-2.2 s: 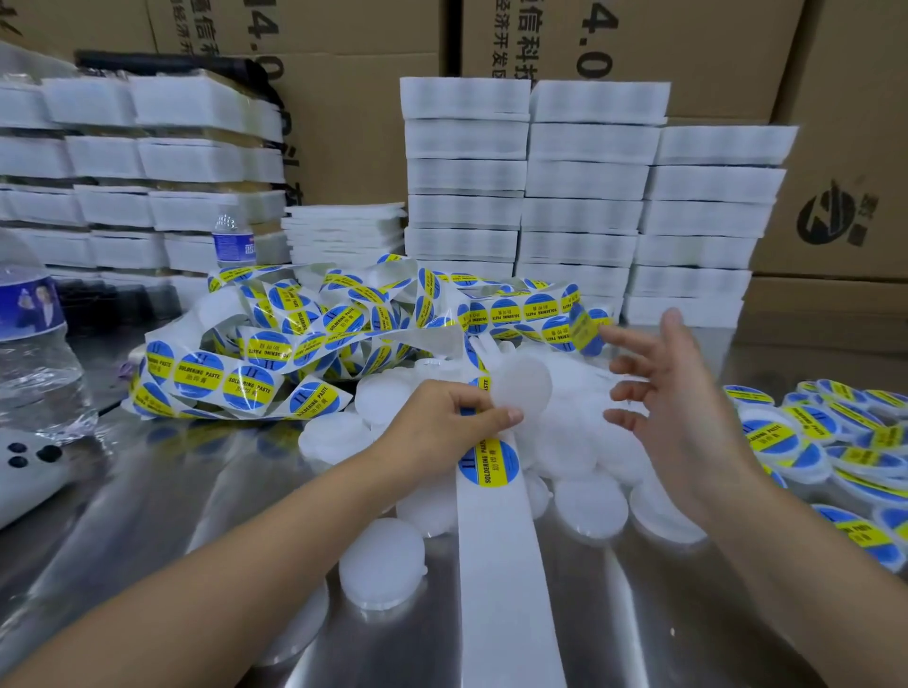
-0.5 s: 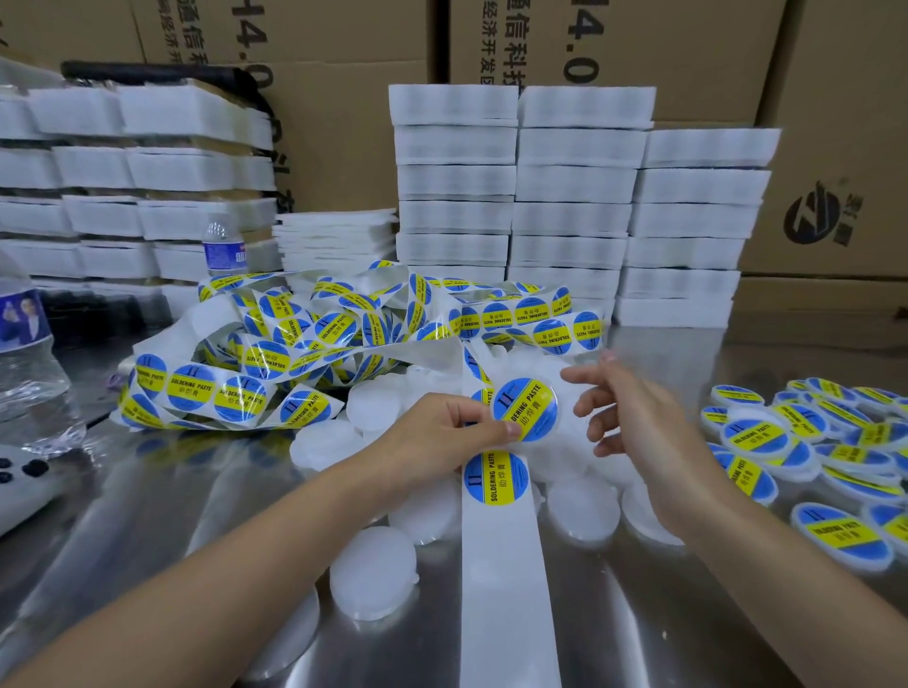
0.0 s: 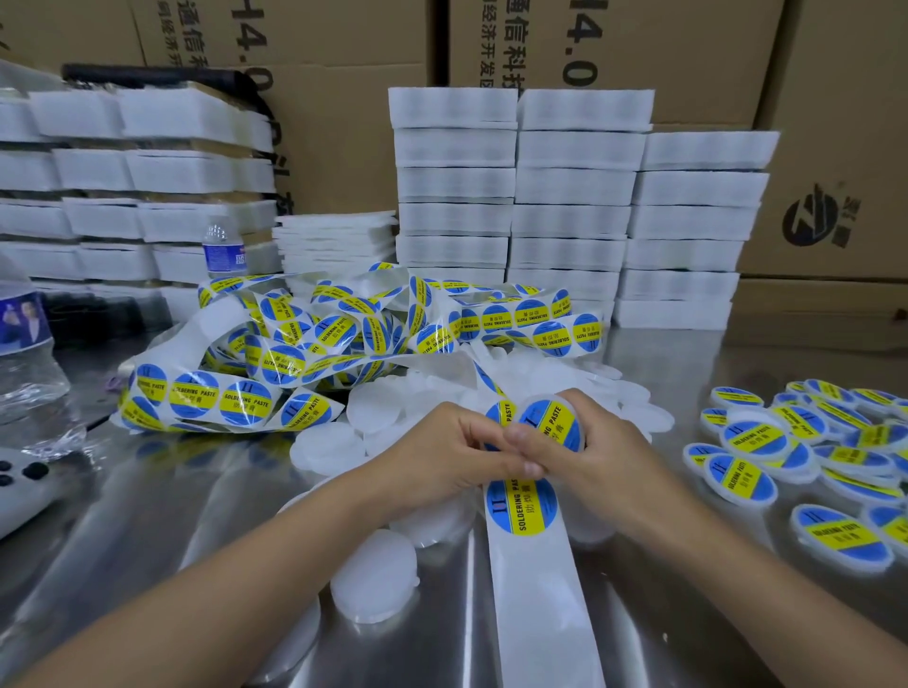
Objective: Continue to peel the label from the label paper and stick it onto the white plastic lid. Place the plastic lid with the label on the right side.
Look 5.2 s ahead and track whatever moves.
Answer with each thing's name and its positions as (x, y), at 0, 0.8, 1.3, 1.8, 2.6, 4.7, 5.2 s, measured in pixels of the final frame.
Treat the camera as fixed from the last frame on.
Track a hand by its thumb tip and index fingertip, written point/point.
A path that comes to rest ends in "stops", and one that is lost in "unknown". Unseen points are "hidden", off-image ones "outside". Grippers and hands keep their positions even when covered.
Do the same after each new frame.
long label backing strip: (522, 518) (517, 519) (515, 517) (498, 498) (486, 503) (481, 476) (474, 469)
white plastic lid: (549, 430) (549, 437) (548, 439) (529, 415) hidden hidden hidden
round blue and yellow label: (549, 430) (549, 437) (548, 439) (529, 415) hidden hidden hidden
white plastic lid: (282, 636) (282, 636) (282, 636) (282, 636) (282, 636) (282, 636) (308, 624)
round blue and yellow label: (521, 505) (517, 508) (515, 504) (498, 482) (487, 486) (358, 458) (331, 478)
left hand: (540, 473)/(552, 462) (542, 467)/(533, 483) (544, 461)/(524, 482) (533, 431)/(527, 454) (511, 469)/(534, 430) (496, 436)/(522, 412) (494, 409)/(513, 384)
right hand: (516, 427)/(540, 434) (531, 407)/(557, 449) (560, 379)/(585, 453) (509, 452)/(512, 360) (734, 433)/(777, 400) (376, 685)/(342, 488) unknown

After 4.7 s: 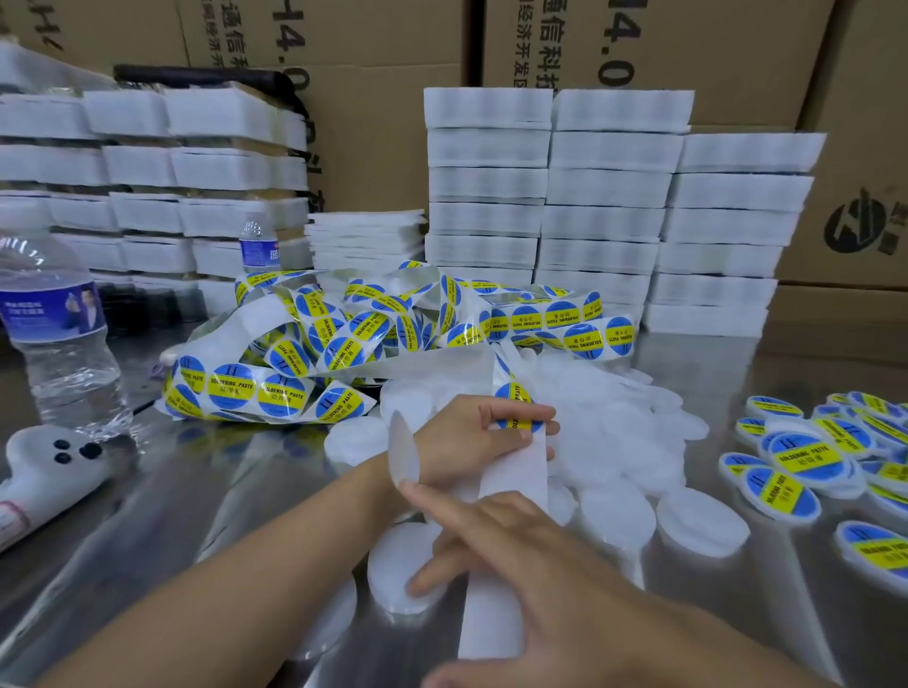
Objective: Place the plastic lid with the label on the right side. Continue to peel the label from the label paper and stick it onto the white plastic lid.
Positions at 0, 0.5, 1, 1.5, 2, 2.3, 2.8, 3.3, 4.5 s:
long label backing strip: (514, 475) (507, 468) (502, 454) (506, 483) (505, 483) (499, 483) (499, 487) (496, 488) (528, 506)
white plastic lid: (318, 617) (344, 609) (369, 602) (525, 400) (553, 391) (550, 396) (556, 400) (553, 400) (589, 424)
round blue and yellow label: (403, 451) (376, 470) (351, 487) (580, 338) (606, 342) (591, 359) (560, 397) (553, 398) (590, 424)
round blue and yellow label: hidden hidden hidden (497, 365) (504, 372) (501, 381) (505, 384) (500, 383) (534, 402)
left hand: (529, 436)/(556, 413) (527, 409)/(548, 385) (514, 399)/(543, 382) (510, 408)/(537, 411) (544, 397)/(552, 407) (549, 407)/(550, 417) (555, 412)/(552, 421) (545, 407)/(547, 422) (593, 440)/(574, 464)

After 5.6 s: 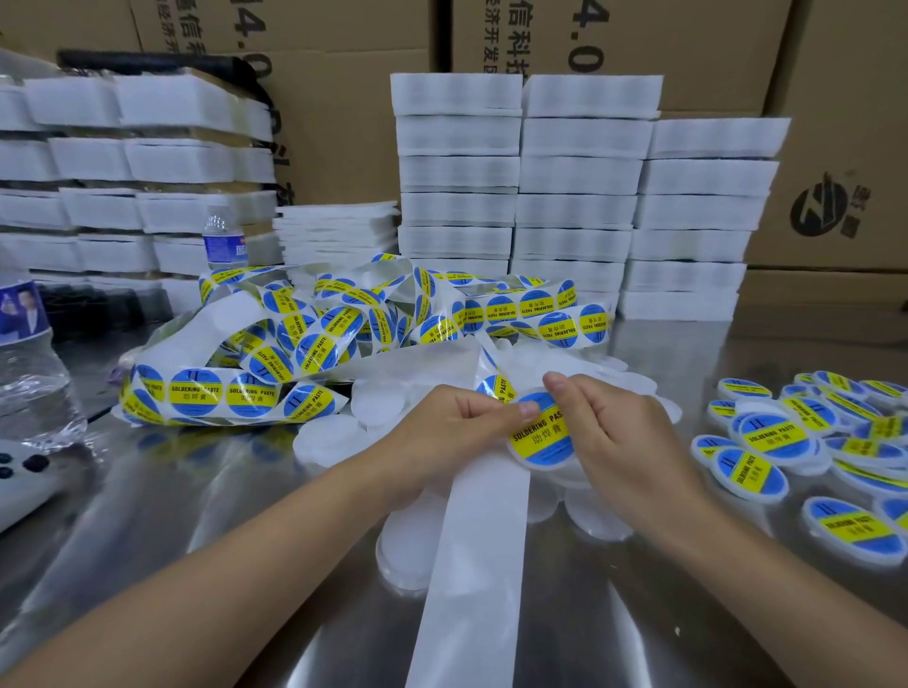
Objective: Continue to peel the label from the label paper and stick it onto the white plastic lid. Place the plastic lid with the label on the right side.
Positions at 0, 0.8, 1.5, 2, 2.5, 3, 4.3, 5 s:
long label backing strip: (490, 489) (487, 474) (441, 475) (474, 435) (458, 440) (467, 432) (476, 485) (487, 495)
white plastic lid: (543, 430) (737, 394) hidden hidden hidden hidden hidden hidden
round blue and yellow label: (543, 430) (737, 394) hidden hidden hidden hidden hidden hidden
round blue and yellow label: (497, 393) (489, 393) (442, 467) (490, 471) (502, 480) (510, 468) (570, 348) (585, 330)
round blue and yellow label: hidden hidden hidden (464, 410) (455, 435) (460, 425) (476, 486) (488, 499)
left hand: (550, 408)/(551, 430) (519, 387)/(490, 298) (398, 347)/(329, 342) (419, 345)/(420, 282) (402, 370)/(431, 338) (396, 373)/(429, 343) (445, 397)/(487, 390) (456, 404)/(501, 395)
right hand: (550, 375)/(557, 427) (737, 382)/(751, 406) (637, 363)/(630, 358) (484, 467)/(489, 396) (487, 463)/(487, 453) (506, 445)/(507, 446) (549, 402)/(570, 347) (515, 429)/(573, 336)

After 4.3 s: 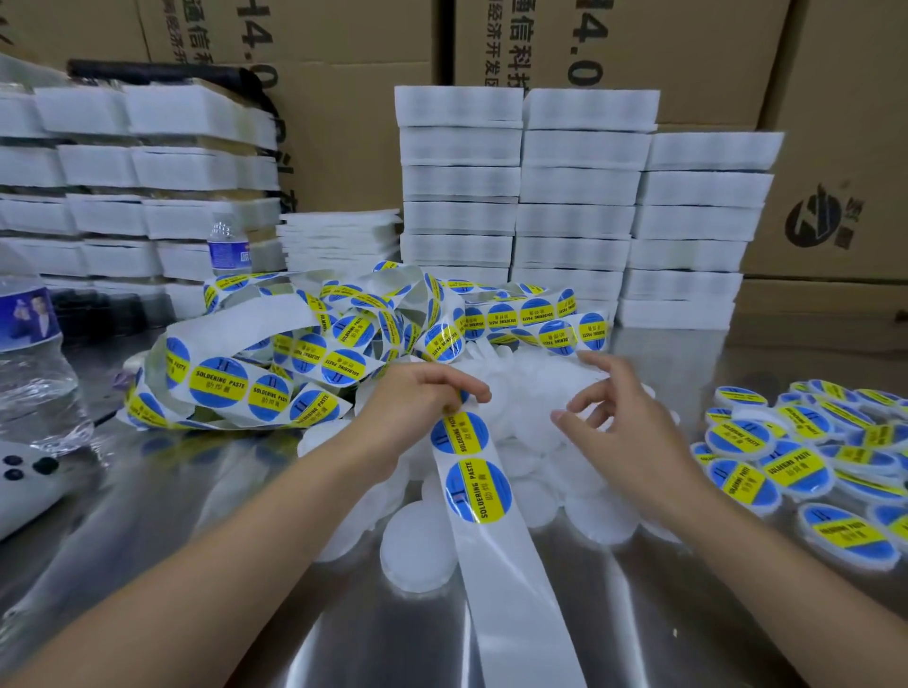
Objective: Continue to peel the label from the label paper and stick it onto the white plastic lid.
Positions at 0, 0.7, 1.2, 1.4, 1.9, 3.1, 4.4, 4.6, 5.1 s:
long label backing strip: (478, 489) (488, 499) (491, 503) (496, 505) (498, 488) (498, 494) (561, 524) (562, 528) (546, 517)
white plastic lid: hidden (542, 423) (529, 410) (526, 407) (510, 400) (513, 397) (559, 407) (561, 414) (574, 390)
round blue and yellow label: (570, 356) (585, 338) (585, 312) (572, 300) (547, 345) (513, 396) (559, 407) (561, 414) (574, 390)
round blue and yellow label: (478, 491) (489, 503) (493, 508) (499, 506) (500, 488) (499, 495) (568, 533) (569, 536) (549, 523)
left hand: (447, 403)/(489, 396) (458, 409)/(503, 402) (490, 388)/(507, 405) (510, 391)/(511, 406) (499, 403)/(506, 407) (499, 395)/(506, 399) (555, 437)/(547, 443) (554, 437)/(550, 446) (536, 400)/(546, 409)
right hand: (549, 408)/(570, 355) (516, 435)/(573, 344) (515, 422)/(575, 320) (510, 435)/(560, 320) (621, 329)/(571, 359) (590, 364)/(537, 395) (534, 398)/(538, 405) (546, 387)/(567, 426) (590, 341)/(594, 412)

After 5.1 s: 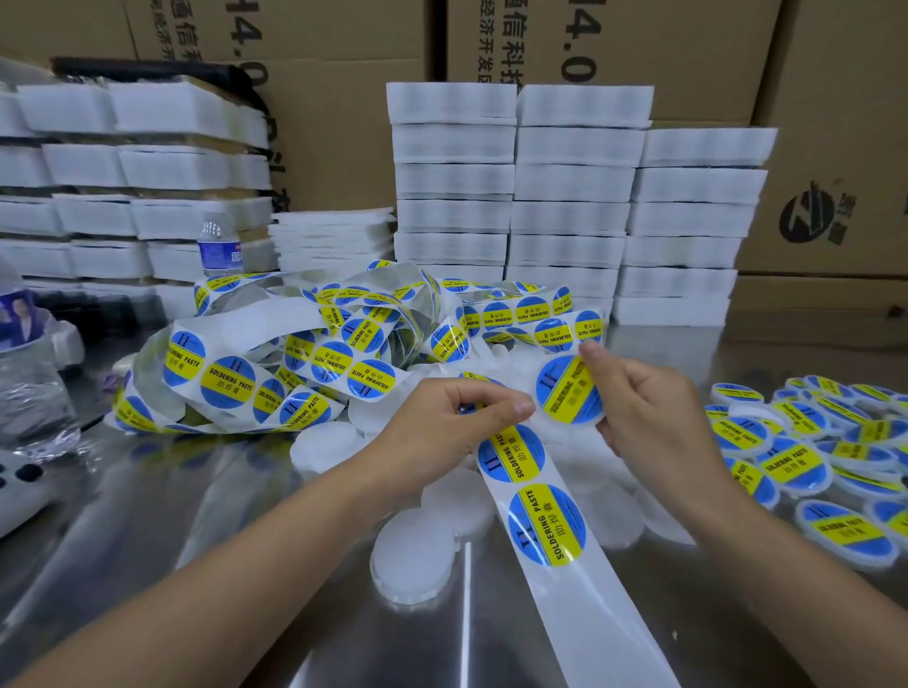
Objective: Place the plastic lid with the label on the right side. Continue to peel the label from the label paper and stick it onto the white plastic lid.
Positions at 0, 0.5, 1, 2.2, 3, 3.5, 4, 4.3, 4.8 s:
long label backing strip: (543, 519) (538, 517) (535, 516) (494, 479) (498, 486) (495, 488) (503, 493) stops
white plastic lid: (570, 389) (695, 376) hidden hidden hidden hidden hidden hidden hidden
round blue and yellow label: (570, 389) (695, 376) hidden hidden hidden hidden hidden hidden hidden
round blue and yellow label: (546, 525) (541, 523) (538, 520) (494, 477) (499, 485) (500, 484) (592, 386) (644, 412) (637, 419)
left hand: (532, 400)/(542, 408) (523, 416)/(536, 402) (519, 410)/(533, 398) (484, 397)/(499, 374) (484, 405)/(499, 380) (482, 402)/(498, 378) (482, 406)/(498, 382) (483, 407)/(501, 386) (486, 410)/(503, 390)
right hand: (586, 339)/(591, 411) (697, 370)/(709, 404) (806, 376)/(826, 415) (502, 492)/(485, 427) (512, 449)/(509, 452) (512, 465)/(519, 462) (611, 393)/(621, 392) (632, 469)/(651, 409) (656, 520)/(639, 418)

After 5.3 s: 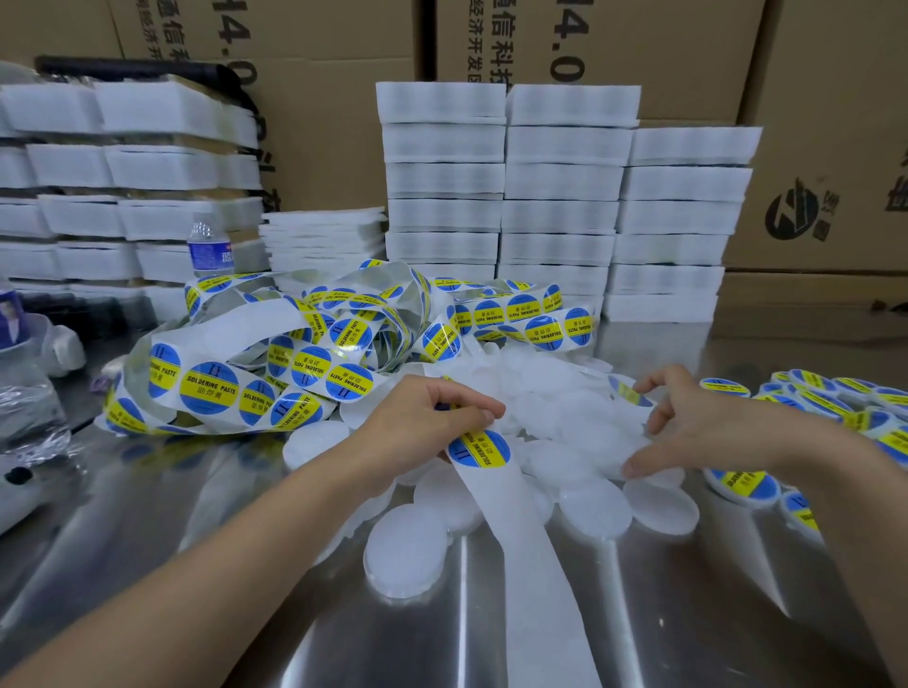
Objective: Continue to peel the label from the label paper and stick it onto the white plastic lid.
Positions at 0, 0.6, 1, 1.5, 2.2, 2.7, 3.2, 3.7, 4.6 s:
long label backing strip: (504, 496) (489, 510) (500, 503) (510, 485) (509, 485) (507, 484) (503, 480) (531, 478) (546, 502)
white plastic lid: (653, 461) (513, 426) (513, 411) (512, 396) (513, 394) (509, 392) (502, 386) (522, 395) (539, 430)
round blue and yellow label: (629, 393) (518, 347) (530, 336) (530, 382) (515, 392) (511, 391) (504, 386) (524, 396) (540, 430)
left hand: (492, 411)/(508, 409) (505, 404)/(500, 430) (493, 409)/(494, 421) (490, 394)/(499, 406) (490, 391)/(498, 403) (486, 390)/(496, 402) (478, 387)/(487, 393) (493, 386)/(511, 405) (511, 409)/(533, 438)
right hand: (612, 473)/(626, 392) (483, 464)/(515, 374) (507, 402)/(540, 353) (600, 344)/(559, 388) (582, 356)/(539, 396) (582, 356)/(535, 389) (584, 354)/(546, 352) (508, 413)/(505, 379) (542, 378)/(546, 437)

